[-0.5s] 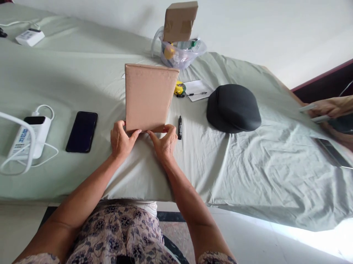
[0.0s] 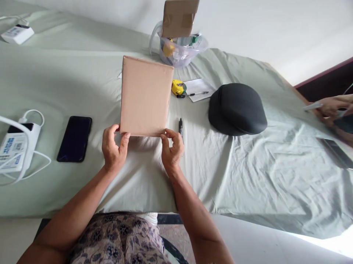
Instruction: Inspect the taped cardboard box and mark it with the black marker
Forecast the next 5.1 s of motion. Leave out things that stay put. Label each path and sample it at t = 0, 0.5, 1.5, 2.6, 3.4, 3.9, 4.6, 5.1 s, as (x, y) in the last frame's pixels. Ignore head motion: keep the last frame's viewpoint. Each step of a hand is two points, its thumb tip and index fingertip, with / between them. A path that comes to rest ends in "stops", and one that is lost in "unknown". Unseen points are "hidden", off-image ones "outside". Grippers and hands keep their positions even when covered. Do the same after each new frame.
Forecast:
taped cardboard box: (146, 97) (144, 111) (143, 108) (147, 108) stops
black marker: (180, 127) (180, 127) (180, 127) (180, 129) (174, 140) (139, 147) (141, 144) (180, 126)
black smartphone with a dark blue screen: (75, 139) (75, 139) (75, 139) (75, 139) (75, 139) (75, 139) (80, 138) (89, 142)
left hand: (127, 134)/(120, 127) (123, 132)/(121, 126) (131, 132)/(122, 124) (126, 129)/(124, 128) (119, 134)/(120, 128) (110, 130)/(108, 126) (71, 136)/(70, 135) (74, 140)/(77, 141)
right hand: (163, 135)/(164, 132) (166, 135)/(165, 131) (158, 136)/(159, 134) (175, 132)/(174, 125) (165, 146)/(169, 142) (134, 150)/(133, 149) (139, 151)/(134, 146) (169, 132)/(174, 127)

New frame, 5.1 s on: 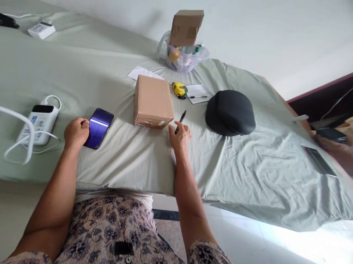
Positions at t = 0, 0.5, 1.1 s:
black smartphone with a dark blue screen: (99, 128) (116, 143) (138, 140)
left hand: (87, 124)/(89, 125) (109, 139)/(106, 138) (131, 139)/(126, 139)
right hand: (170, 126)/(174, 122) (181, 124)/(178, 122) (143, 165)/(140, 154)

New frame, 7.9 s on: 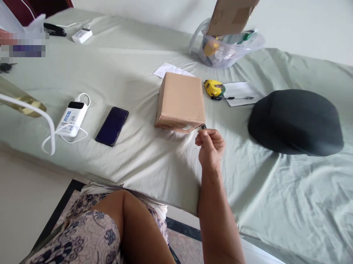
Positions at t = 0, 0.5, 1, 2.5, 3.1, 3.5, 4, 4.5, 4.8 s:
taped cardboard box: (181, 102) (181, 102) (181, 102) (196, 108) (180, 107) (180, 109) (187, 115) (179, 122) (173, 125)
black marker: (203, 128) (203, 128) (206, 128) hidden (221, 129) stops
right hand: (203, 131)/(199, 136) (204, 130)/(201, 135) (205, 129)/(203, 131) (207, 137)/(210, 123) (170, 141)/(173, 127) (167, 143)/(170, 129) (180, 140)/(185, 125) (228, 129)/(213, 133) (222, 133)/(204, 132)

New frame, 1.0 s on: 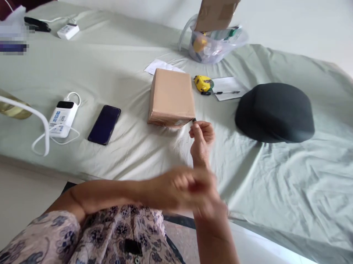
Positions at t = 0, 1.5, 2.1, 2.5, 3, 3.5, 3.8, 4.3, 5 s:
taped cardboard box: (172, 98) (186, 104) (169, 103) (170, 105) (177, 111) (170, 118) (165, 121) (154, 106) (168, 108)
black marker: (195, 122) hidden (205, 121) stops
left hand: (211, 176)/(189, 179) (151, 119)/(153, 115) (155, 132)/(145, 102) (165, 138)/(149, 103) (165, 146)/(158, 112) (147, 130)/(145, 98) (137, 118)/(137, 94) (115, 102)/(120, 85) (123, 100)/(135, 94)
right hand: (195, 123)/(193, 126) (196, 131)/(199, 117) (162, 137)/(164, 122) (160, 138)/(161, 124) (171, 135)/(175, 120) (215, 122)/(203, 127) (210, 126)/(195, 126) (197, 126)/(188, 119) (207, 129)/(202, 117)

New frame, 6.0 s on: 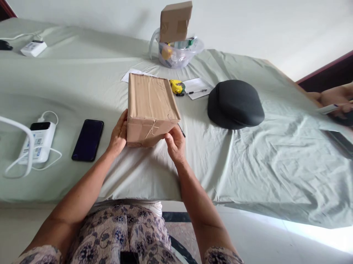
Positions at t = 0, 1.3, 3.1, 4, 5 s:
taped cardboard box: (151, 110) (139, 104) (164, 112) (158, 112) (139, 101)
right hand: (167, 134)/(162, 127) (145, 142)/(149, 126) (142, 140)/(145, 122) (176, 132)/(194, 113) (151, 136)/(153, 123)

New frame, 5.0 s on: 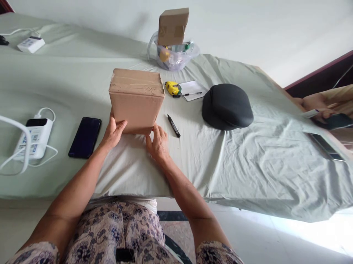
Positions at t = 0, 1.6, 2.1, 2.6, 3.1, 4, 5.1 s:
taped cardboard box: (137, 100) (156, 119) (152, 114) (154, 111) (154, 112) (149, 109) (150, 100)
left hand: (126, 122)/(121, 110) (132, 132)/(137, 116) (129, 126)/(117, 103) (150, 138)/(153, 114) (152, 139)/(154, 117) (149, 138)/(144, 114) (133, 126)/(128, 113)
right hand: (148, 135)/(150, 122) (176, 134)/(190, 111) (162, 135)/(171, 120) (161, 138)/(177, 117) (145, 154)/(150, 133) (160, 135)/(182, 115) (148, 136)/(150, 135)

